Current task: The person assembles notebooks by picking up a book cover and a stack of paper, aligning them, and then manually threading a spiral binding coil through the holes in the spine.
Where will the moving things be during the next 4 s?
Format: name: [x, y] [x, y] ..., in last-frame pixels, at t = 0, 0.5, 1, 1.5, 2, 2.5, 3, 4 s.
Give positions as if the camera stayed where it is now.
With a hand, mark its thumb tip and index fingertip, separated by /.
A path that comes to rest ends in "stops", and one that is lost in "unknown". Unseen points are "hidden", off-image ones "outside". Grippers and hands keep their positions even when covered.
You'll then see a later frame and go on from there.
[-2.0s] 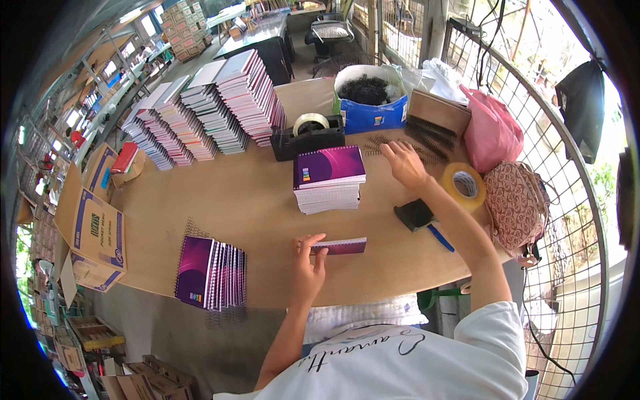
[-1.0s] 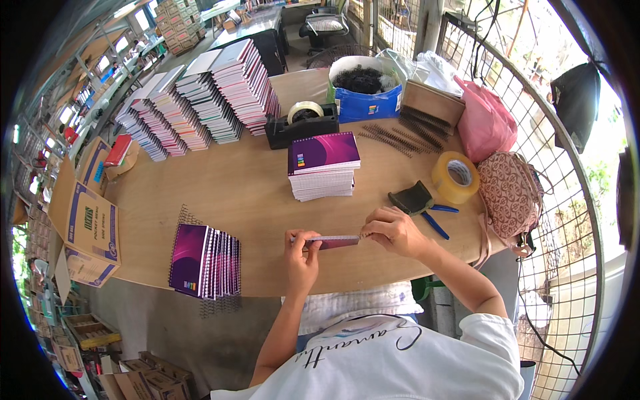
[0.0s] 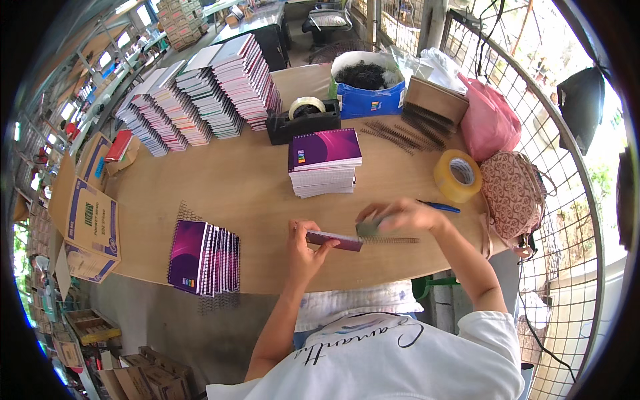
purple notebook: [334, 241] [343, 241] [346, 244] [356, 243] [352, 239] [351, 238] [357, 238] [346, 244]
black spiral coil: [386, 240] [393, 245] [400, 241] hidden hidden hidden hidden [400, 249]
dark green rubber pad: [374, 228] [380, 209] [382, 211] [386, 202] [373, 218] [388, 191] [397, 174] [375, 225]
left hand: [340, 242]/[315, 230] [349, 243]/[322, 230] [351, 245]/[327, 231] [355, 241]/[343, 233] [360, 230]/[345, 224] [361, 232]/[345, 224] [364, 233]/[347, 222] [354, 246]/[335, 237]
right hand: [377, 229]/[367, 221] [379, 218]/[367, 217] [391, 212]/[371, 213] [383, 232]/[378, 226] [373, 235]/[372, 227] [359, 249]/[367, 230] [395, 201]/[385, 165] [381, 226]/[376, 224]

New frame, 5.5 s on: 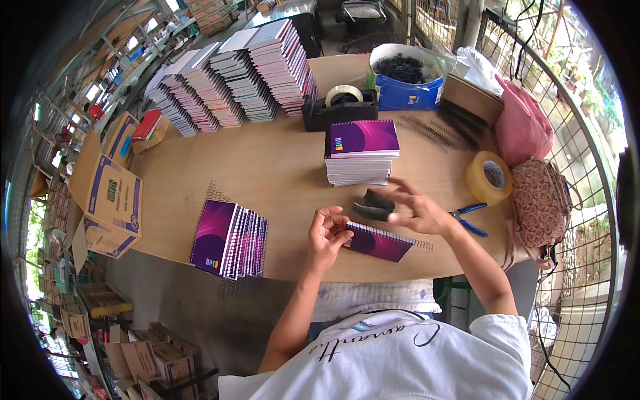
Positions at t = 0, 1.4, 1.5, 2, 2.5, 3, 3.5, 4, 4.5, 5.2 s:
purple notebook: [378, 242] [274, 262] [214, 256] [211, 236] stops
purple notebook: [362, 138] [362, 138] [362, 138] [362, 138] [366, 137] [366, 140] [367, 134] [356, 227] stops
black spiral coil: [390, 235] [228, 236] [212, 236] [221, 236] [230, 236] stops
black spiral coil: hidden hidden hidden hidden hidden hidden hidden [418, 127] [420, 207] [411, 223]
dark green rubber pad: [375, 205] [363, 224] [363, 224] [360, 226] [437, 189] [447, 190] stops
blue-handled pliers: [464, 216] [426, 204] [436, 208] [463, 199] stops
left hand: [353, 232]/[337, 207] [231, 245]/[242, 239] [203, 211]/[209, 212] [256, 194]/[258, 174] [364, 140]/[363, 112] [381, 157]/[401, 145] [370, 154]/[307, 107] [347, 229]/[342, 215] [349, 225]/[342, 220] [350, 225]/[345, 221]
right hand: [389, 218]/[382, 196] [427, 206]/[430, 190] [439, 210]/[439, 196] [382, 243]/[381, 213] [435, 207]/[443, 189] [429, 206]/[436, 184] [392, 138]/[407, 122] [414, 133]/[412, 124] [412, 210]/[405, 206] [398, 228]/[395, 221]

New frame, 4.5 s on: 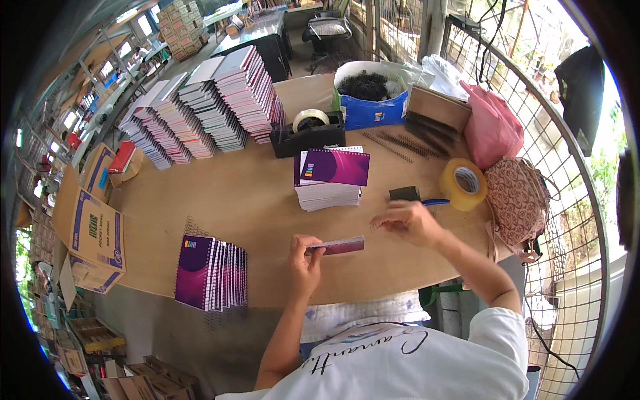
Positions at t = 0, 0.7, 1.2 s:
black spiral coil: [392, 222] [385, 238] [380, 238]
right hand: [384, 226]/[377, 223] [373, 245]/[369, 239] [370, 243]/[365, 237]

